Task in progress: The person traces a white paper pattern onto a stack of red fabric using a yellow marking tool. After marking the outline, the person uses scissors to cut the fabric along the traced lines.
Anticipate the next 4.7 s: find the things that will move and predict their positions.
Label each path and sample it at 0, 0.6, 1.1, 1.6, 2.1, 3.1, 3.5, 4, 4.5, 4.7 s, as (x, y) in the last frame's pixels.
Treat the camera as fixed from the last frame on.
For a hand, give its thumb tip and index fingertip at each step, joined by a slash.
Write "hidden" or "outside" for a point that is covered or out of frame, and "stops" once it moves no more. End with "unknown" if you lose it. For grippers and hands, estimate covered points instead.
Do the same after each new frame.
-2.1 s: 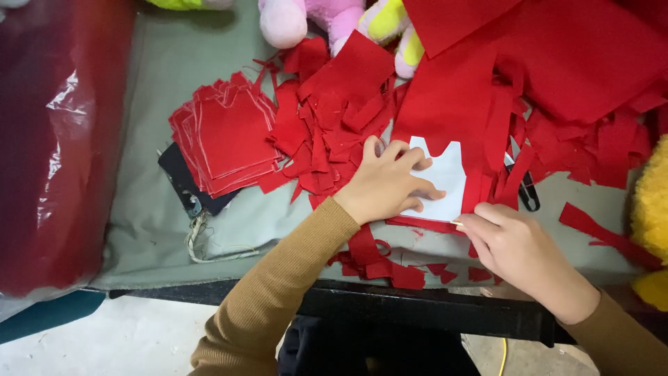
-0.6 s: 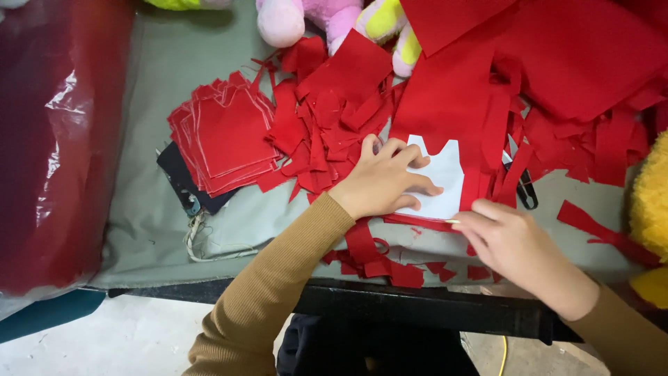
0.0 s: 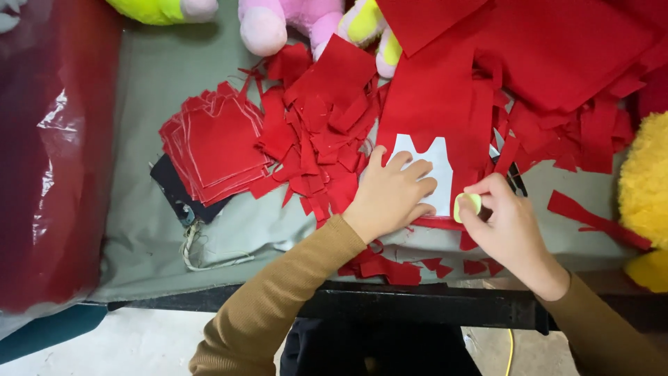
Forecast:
yellow tailor's chalk: (467, 207) (459, 206) (463, 170) (471, 172) (463, 186) (464, 172) (458, 146) (458, 133) (465, 161) (464, 164)
left hand: (432, 210)/(423, 188) (432, 210)/(440, 178) (431, 211)/(439, 178) (432, 212)/(442, 176) (435, 208)/(439, 179) stops
right hand: (463, 201)/(474, 200) (454, 201)/(461, 197) (455, 166)/(461, 160) (465, 163)/(477, 159) (458, 181)/(459, 179) (454, 171)/(460, 162) (454, 141)/(460, 133) (450, 131)/(455, 126) (456, 165)/(460, 157) (457, 166)/(463, 157)

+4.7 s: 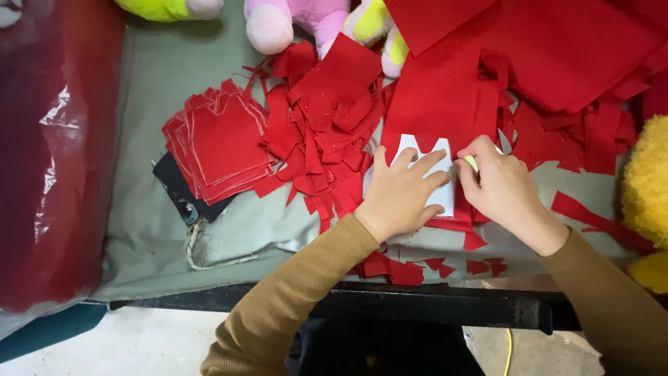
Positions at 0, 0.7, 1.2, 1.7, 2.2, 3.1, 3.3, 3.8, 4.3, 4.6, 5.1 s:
yellow tailor's chalk: (470, 164) (467, 139) (450, 128) (438, 128) (439, 124) (394, 126) (419, 122) (441, 131) (453, 132) (444, 136) (439, 140)
right hand: (462, 165)/(468, 157) (466, 130)/(471, 130) (450, 130)/(449, 133) (435, 131)/(441, 130) (444, 122)/(447, 127) (395, 127)/(410, 128) (425, 122)/(435, 125) (446, 134)/(457, 135) (460, 131)/(472, 133) (461, 130)/(453, 131) (450, 133)/(449, 139)

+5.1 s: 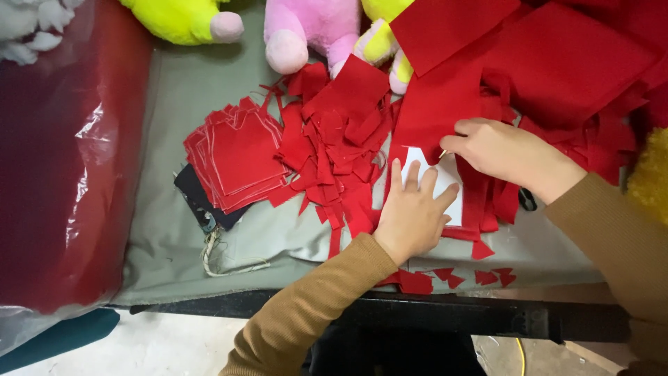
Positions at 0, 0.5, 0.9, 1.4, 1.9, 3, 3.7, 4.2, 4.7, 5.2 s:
yellow tailor's chalk: (444, 154) (435, 162) (444, 143) (436, 142) (426, 144) (432, 154) (454, 140) (443, 155) (440, 157) (429, 163)
right hand: (454, 147)/(454, 153) (441, 156)/(445, 161) (451, 144)/(452, 147) (441, 139)/(450, 147) (426, 142)/(438, 154) (436, 159)/(445, 157) (456, 142)/(458, 139) (457, 147)/(461, 158) (456, 149)/(458, 157) (439, 158)/(435, 164)

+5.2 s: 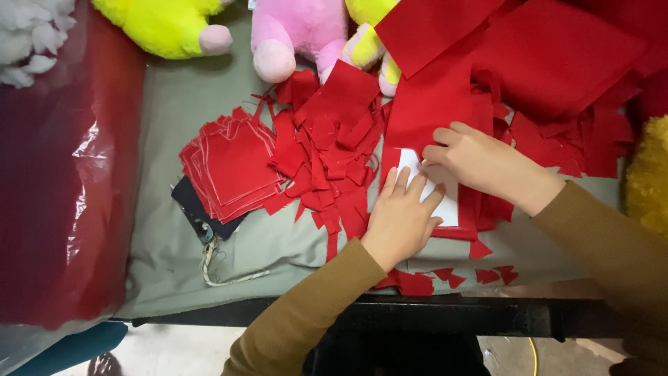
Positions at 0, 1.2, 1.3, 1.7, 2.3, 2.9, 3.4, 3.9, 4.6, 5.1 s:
yellow tailor's chalk: (424, 163) (409, 149) (406, 151) (402, 155) (397, 173) (394, 183) (395, 184) (404, 169) (394, 185) (393, 214)
left hand: (439, 219)/(443, 187) (448, 212)/(444, 191) (448, 209)/(445, 193) (449, 217)/(446, 194) (448, 216)/(453, 182) (454, 221)/(454, 188) (451, 214)/(448, 198) (453, 215)/(452, 173) (455, 214)/(449, 193) (447, 214)/(441, 193)
right hand: (434, 157)/(430, 163) (415, 146)/(419, 148) (409, 143)/(413, 147) (409, 143)/(411, 149) (404, 168)/(416, 171) (412, 190)/(400, 178) (410, 186)/(410, 178) (424, 171)/(414, 171) (404, 181)/(406, 182) (410, 197)/(410, 197)

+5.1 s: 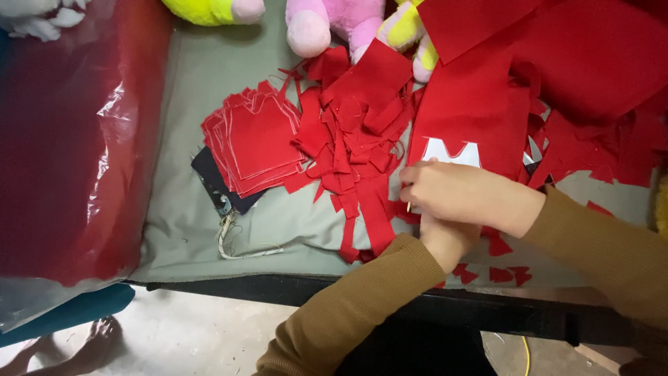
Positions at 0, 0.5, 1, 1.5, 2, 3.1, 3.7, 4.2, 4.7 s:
white paper pattern: (449, 173) (444, 187) (447, 180) (366, 145) (392, 145) (382, 163) (390, 166) stops
yellow tailor's chalk: (409, 206) (413, 180) (551, 122) (494, 166) (462, 196) hidden hidden hidden hidden
left hand: (466, 210)/(462, 188) (475, 211)/(471, 173) (462, 207)/(445, 160) (364, 155)/(355, 133) (375, 163)/(369, 135) (369, 169)/(370, 147) stops
right hand: (428, 190)/(428, 190) (426, 187)/(416, 179) (540, 133)/(551, 115) (492, 180)/(500, 159) (464, 218)/(459, 194) (495, 178)/(511, 176) (457, 219)/(454, 209) (473, 225)/(462, 185) (503, 204)/(503, 205)

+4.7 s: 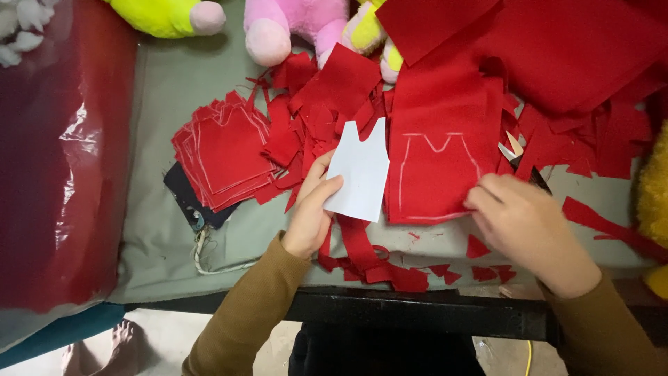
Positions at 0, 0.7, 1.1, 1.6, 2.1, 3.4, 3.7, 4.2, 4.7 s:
white paper pattern: (358, 174) (364, 176) (372, 176) (369, 175) (369, 185) stops
left hand: (339, 176)/(340, 152) (343, 179)/(343, 154) (362, 194)/(345, 149) (376, 208)/(367, 158) (384, 213)/(364, 157) (395, 219)/(392, 174) stops
right hand: (477, 206)/(477, 208) (415, 213)/(411, 206) (421, 228)/(411, 214) (417, 216)/(405, 196) (416, 218)/(400, 202) (434, 198)/(413, 187) (434, 198)/(413, 187) (454, 208)/(420, 181) (434, 201)/(424, 175)

